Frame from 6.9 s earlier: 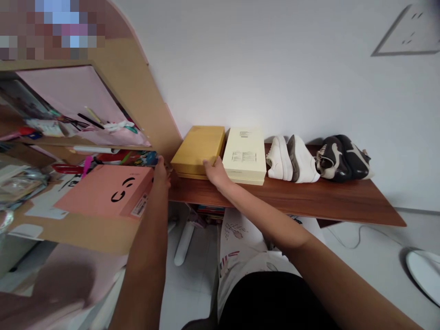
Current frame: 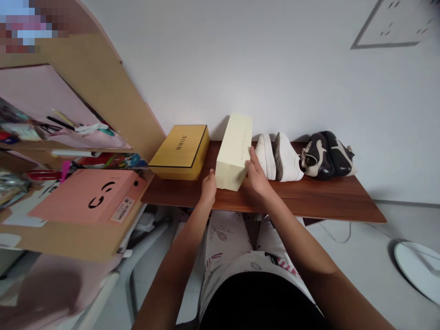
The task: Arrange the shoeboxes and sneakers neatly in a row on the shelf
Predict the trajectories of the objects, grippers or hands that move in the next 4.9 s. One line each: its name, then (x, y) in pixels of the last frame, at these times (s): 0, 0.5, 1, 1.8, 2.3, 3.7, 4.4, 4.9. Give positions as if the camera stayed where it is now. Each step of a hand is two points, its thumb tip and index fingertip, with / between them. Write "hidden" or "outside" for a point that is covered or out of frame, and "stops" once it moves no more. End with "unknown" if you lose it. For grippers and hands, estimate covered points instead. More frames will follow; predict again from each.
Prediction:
cream shoebox: (234, 151) (234, 153) (224, 155) stops
white sneaker: (287, 159) (287, 159) (287, 159) (287, 159) (287, 159) (283, 153) (282, 150) (283, 158)
left hand: (212, 169)/(219, 173) (211, 166)/(212, 166) (205, 166)/(203, 163) (206, 163)/(205, 161) (256, 184)/(249, 169) (268, 174)/(269, 164) (281, 164)/(283, 153) (327, 176)/(314, 161)
right hand: (247, 159)/(251, 147) (253, 163)/(252, 155) (240, 170)/(244, 163) (241, 167)/(247, 162) (293, 176)/(304, 170) (281, 174)/(281, 166) (284, 173)/(283, 159) unknown

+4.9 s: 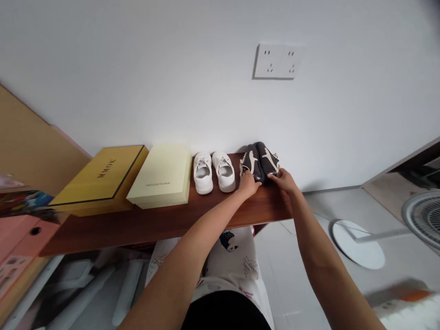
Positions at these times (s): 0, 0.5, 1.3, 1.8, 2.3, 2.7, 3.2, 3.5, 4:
yellow shoebox: (103, 178) (103, 178) (103, 178) (103, 178) (104, 179) (77, 181) (104, 185) (109, 180) (109, 179)
left hand: (261, 184)/(250, 172) (259, 184)/(262, 175) (256, 181)/(259, 171) (174, 227)/(175, 232) (87, 200)/(80, 207) (96, 211)/(84, 209) (117, 223)/(116, 222) (121, 216)/(119, 215) (115, 218)/(115, 213)

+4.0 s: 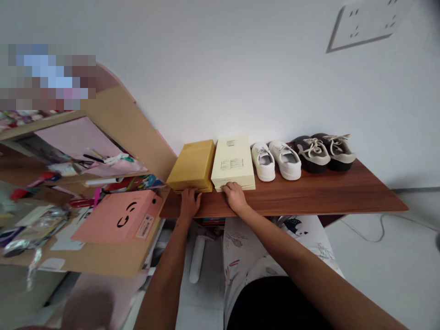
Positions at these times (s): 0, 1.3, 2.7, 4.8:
black and beige sneaker: (312, 153) (312, 153) (319, 148) (303, 154)
black and beige sneaker: (338, 151) (338, 151) (343, 142) (323, 148)
left hand: (199, 194)/(197, 191) (264, 171)/(257, 163) (326, 172)/(314, 162) (165, 178)/(175, 177)
right hand: (224, 191)/(221, 190) (305, 172)/(313, 164) (361, 152)/(361, 149) (200, 174)/(211, 175)

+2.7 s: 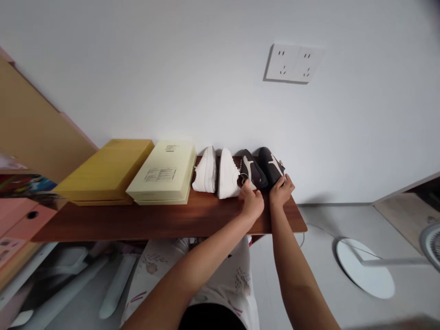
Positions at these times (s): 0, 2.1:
black and beige sneaker: (252, 171) (232, 175)
black and beige sneaker: (272, 167) (248, 173)
left hand: (255, 194)/(248, 183) (61, 185)/(83, 184)
right hand: (284, 179)/(286, 175) (112, 185)/(136, 185)

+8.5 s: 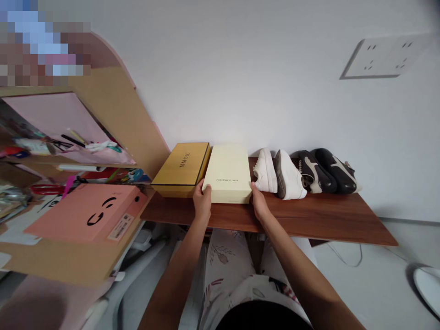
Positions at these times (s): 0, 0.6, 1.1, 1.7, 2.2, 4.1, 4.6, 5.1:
left hand: (208, 185)/(205, 180) (246, 198)/(240, 182) (276, 190)/(253, 177) (274, 188)/(265, 176) (269, 191)/(270, 181) (330, 190)/(330, 179) (323, 195)/(327, 184) (322, 192)/(325, 183)
right hand: (252, 185)/(243, 185) (290, 191)/(290, 183) (292, 196)/(303, 185) (287, 193)/(291, 183) (286, 194)/(285, 184) (343, 192)/(348, 183) (340, 192)/(341, 183) (337, 191)/(338, 180)

